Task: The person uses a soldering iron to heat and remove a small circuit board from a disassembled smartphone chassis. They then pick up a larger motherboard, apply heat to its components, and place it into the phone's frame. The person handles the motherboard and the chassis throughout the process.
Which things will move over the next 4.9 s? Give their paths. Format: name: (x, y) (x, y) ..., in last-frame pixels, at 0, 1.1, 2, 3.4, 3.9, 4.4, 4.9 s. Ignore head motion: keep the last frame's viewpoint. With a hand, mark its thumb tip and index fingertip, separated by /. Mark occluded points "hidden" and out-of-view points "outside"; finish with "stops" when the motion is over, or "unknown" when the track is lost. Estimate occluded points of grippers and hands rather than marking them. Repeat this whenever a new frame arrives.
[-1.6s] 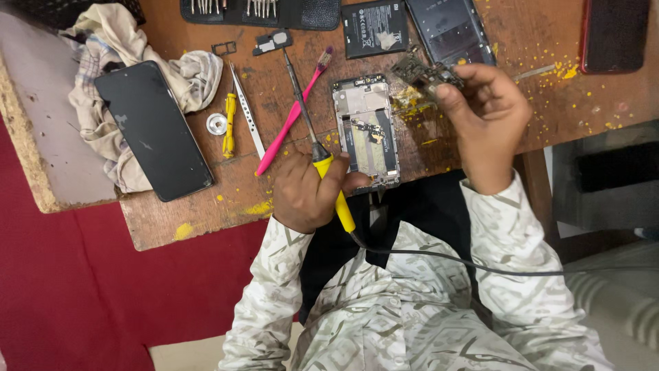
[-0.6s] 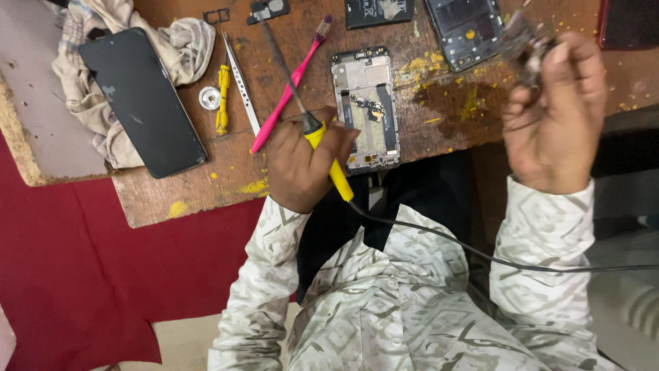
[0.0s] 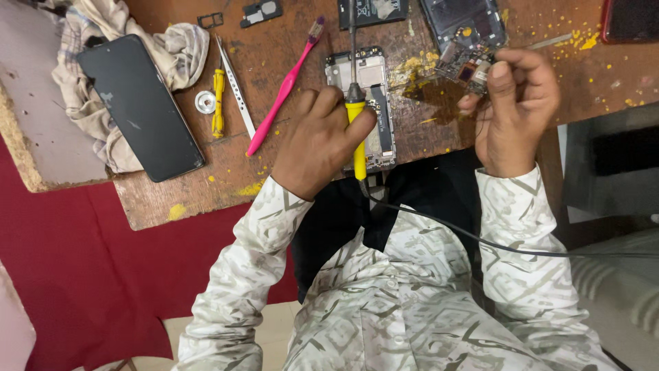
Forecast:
yellow-handled soldering iron: (355, 109) (483, 9) (483, 4) outside (247, 214) (267, 215) (263, 218)
phone motherboard: (465, 66) (418, 75) (415, 73) hidden (430, 72) (426, 76) (422, 80)
small black circuit board: (361, 104) (361, 104) (355, 113) (258, 11) stops
left hand: (355, 133)/(367, 114) (358, 96)/(376, 42) (346, 116)/(340, 106) (440, 94)/(453, 53) (300, 237)/(265, 237) (300, 216)/(262, 229) (291, 218)/(250, 232)
right hand: (499, 56)/(500, 49) (446, 100)/(438, 87) (441, 98)/(433, 82) (441, 99)/(439, 80) (452, 89)/(467, 45) (447, 91)/(462, 51) (444, 94)/(456, 55)

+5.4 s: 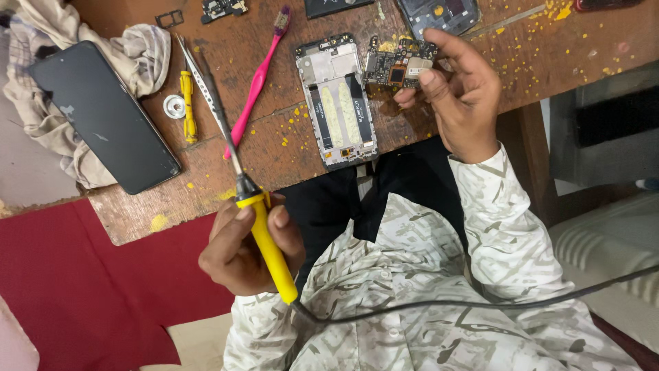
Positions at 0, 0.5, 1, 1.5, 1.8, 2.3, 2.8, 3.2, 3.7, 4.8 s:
yellow-handled soldering iron: (252, 204) (257, 215) (320, 233) (298, 233) (292, 228) (305, 222) (305, 218) (322, 215) stops
phone motherboard: (398, 65) (409, 135) (418, 201) (383, 163) (343, 110) (331, 99) (328, 103) (326, 97) (329, 102) (327, 105)
left hand: (279, 210)/(235, 216) (313, 239)/(252, 222) (388, 241)/(355, 221) (360, 246)/(327, 224) (319, 231)/(287, 221) (323, 225)/(292, 221) (325, 225)/(291, 218) (338, 213)/(310, 215) (331, 219)/(304, 212) (333, 213)/(312, 218)
right hand: (425, 74)/(429, 35) (429, 145)/(446, 144) (435, 222)/(455, 213) (407, 167)/(420, 144) (359, 119)/(368, 89) (348, 107)/(357, 76) (357, 131)/(349, 77) (353, 115)/(344, 63) (353, 125)/(350, 81) (352, 127)/(353, 90)

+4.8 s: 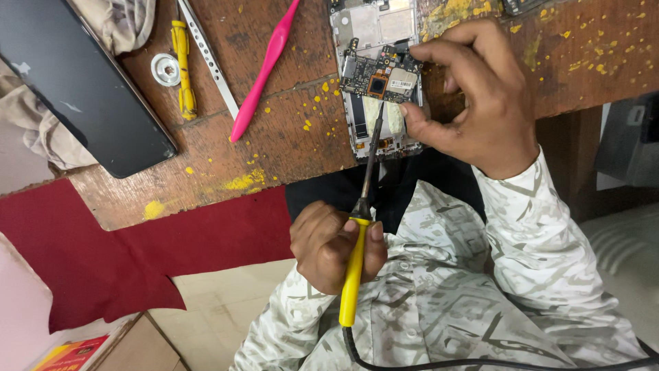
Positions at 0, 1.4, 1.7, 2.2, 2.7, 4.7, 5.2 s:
phone motherboard: (379, 76) (379, 76) (376, 75) (378, 77) (379, 77) hidden (474, 70)
right hand: (407, 108)/(421, 59) (410, 108)/(420, 61) (410, 109)/(420, 60) (410, 108)/(421, 61) (410, 108)/(421, 61) (425, 96)/(445, 39) (453, 95)/(490, 26)

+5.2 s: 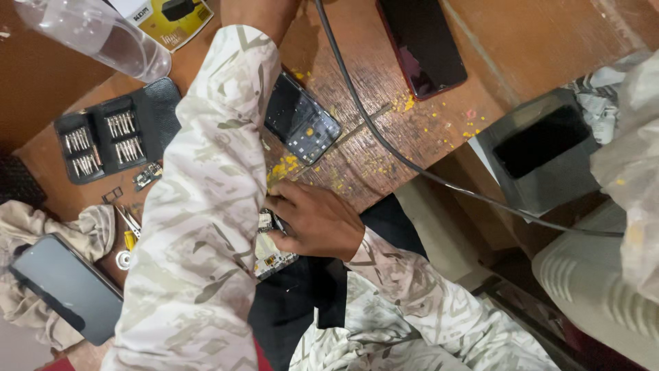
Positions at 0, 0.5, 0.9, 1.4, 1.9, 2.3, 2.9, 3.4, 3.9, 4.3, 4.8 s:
yellow-handled soldering iron: hidden (216, 46) (228, 354) (243, 333) (244, 333) (246, 328) (246, 325) (246, 328) (241, 340) (207, 334) (269, 179)
phone motherboard: (267, 221) (253, 214) (251, 225) (245, 228) (243, 230) (244, 229) (245, 228) (243, 230) (243, 229) (250, 226) (390, 155)
right hand: (264, 234)/(260, 202) (269, 233)/(258, 203) (271, 237)/(260, 208) (273, 238)/(260, 214) (273, 238)/(259, 216) (275, 238)/(261, 216) (272, 238)/(259, 215) (272, 239)/(257, 215) (272, 237)/(259, 215) (275, 233)/(273, 212) (404, 173)/(423, 169)

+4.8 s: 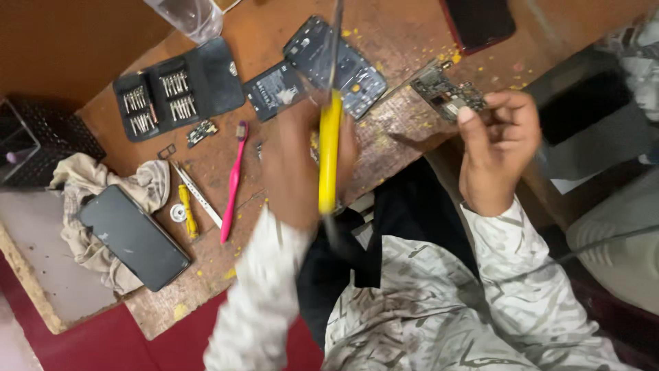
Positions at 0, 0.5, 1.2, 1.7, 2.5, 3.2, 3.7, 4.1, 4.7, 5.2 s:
yellow-handled soldering iron: (333, 107) outside outside outside outside (242, 361) outside outside outside outside
phone motherboard: (449, 93) (532, 86) (508, 112) (506, 112) (499, 116) (397, 173) (405, 209) (391, 206) (321, 215) (325, 218)
left hand: (347, 123)/(324, 108) outside outside outside outside (301, 337)/(268, 338) outside outside outside outside
right hand: (464, 111)/(486, 105) (561, 116)/(581, 100) (561, 135)/(587, 110) (561, 134)/(584, 108) (554, 134)/(573, 115) (450, 181)/(450, 165) (452, 230)/(474, 173) (444, 217)/(461, 162) (361, 216)/(351, 176) (366, 224)/(362, 178)

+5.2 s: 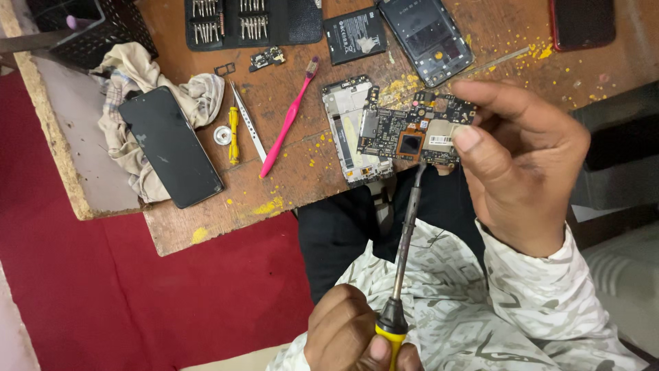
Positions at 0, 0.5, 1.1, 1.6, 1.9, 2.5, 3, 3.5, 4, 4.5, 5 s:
yellow-handled soldering iron: (390, 333) (389, 332) (389, 331) (392, 326) stops
left hand: (400, 329)/(380, 330) (403, 328)/(379, 331) (402, 325)/(375, 335) (406, 325)/(376, 335) (410, 326)/(379, 336) stops
right hand: (463, 136)/(468, 93) (462, 136)/(468, 98) (459, 136)/(467, 100) (459, 136)/(468, 101) (459, 139)/(471, 99) (462, 137)/(473, 98) (462, 139)/(473, 106) stops

